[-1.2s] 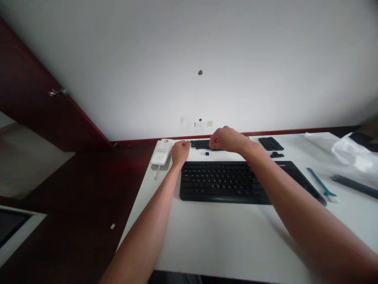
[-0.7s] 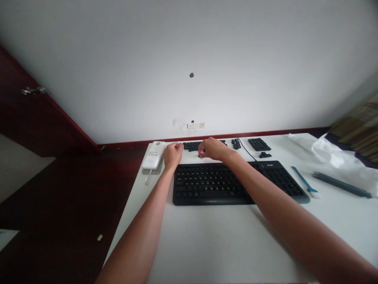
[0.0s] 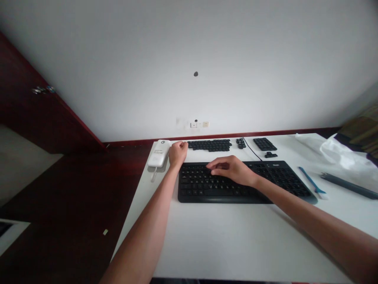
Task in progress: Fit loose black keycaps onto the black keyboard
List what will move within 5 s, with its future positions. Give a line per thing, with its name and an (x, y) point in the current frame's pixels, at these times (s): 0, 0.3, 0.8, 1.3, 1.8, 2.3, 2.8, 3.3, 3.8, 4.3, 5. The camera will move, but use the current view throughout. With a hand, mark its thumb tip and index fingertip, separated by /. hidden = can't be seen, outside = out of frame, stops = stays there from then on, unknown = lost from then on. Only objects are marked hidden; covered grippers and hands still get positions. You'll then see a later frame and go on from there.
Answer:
black keycap: (210, 169) (218, 169) (212, 180) (211, 184) (211, 187) (210, 188) (210, 185) hidden hidden hidden hidden
right hand: (210, 173)/(207, 168) (219, 171)/(218, 168) (213, 183)/(212, 181) (214, 185)/(210, 183) (214, 188)/(211, 190) (219, 193)/(216, 198) (214, 184)/(212, 188) (221, 163)/(214, 161) (218, 133)/(212, 134) (217, 137)/(212, 138) (217, 144)/(210, 148)

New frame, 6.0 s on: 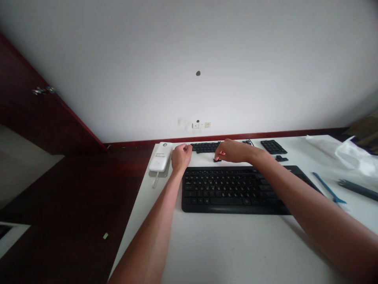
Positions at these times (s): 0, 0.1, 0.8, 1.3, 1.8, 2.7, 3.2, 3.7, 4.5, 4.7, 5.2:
right hand: (222, 155)/(215, 162) (223, 155)/(216, 162) (223, 143)/(216, 142) (223, 145)/(215, 144) (224, 145)/(215, 144) (221, 145)/(213, 144) (222, 143)/(214, 144) (222, 144)/(214, 143) (219, 160)/(213, 159) (218, 162)/(212, 162) (225, 165)/(221, 163)

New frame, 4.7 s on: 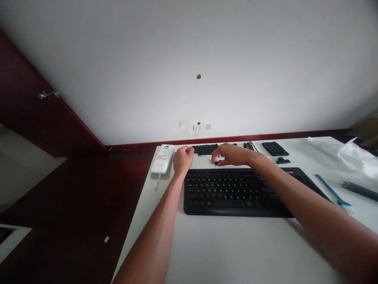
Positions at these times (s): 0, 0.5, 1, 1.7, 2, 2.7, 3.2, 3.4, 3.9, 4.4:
black keycap: (220, 161) (224, 165) (226, 194) (226, 197) (226, 198) (227, 197) (225, 198) (225, 199) (225, 200) hidden
right hand: (219, 164)/(214, 165) (227, 167)/(223, 165) (230, 197)/(224, 193) (231, 200)/(224, 200) (231, 199)/(225, 201) (231, 198)/(225, 199) (230, 200)/(225, 203) (231, 201)/(227, 206) (236, 201)/(227, 206) (233, 195)/(227, 201)

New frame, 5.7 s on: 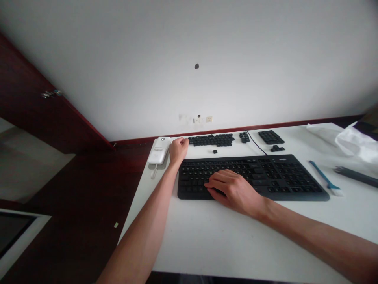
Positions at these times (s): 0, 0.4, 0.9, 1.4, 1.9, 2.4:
right hand: (210, 189)/(207, 189) (211, 190)/(206, 187) (210, 192)/(204, 187) (218, 180)/(207, 182) (207, 191)/(199, 189) (205, 192)/(199, 187)

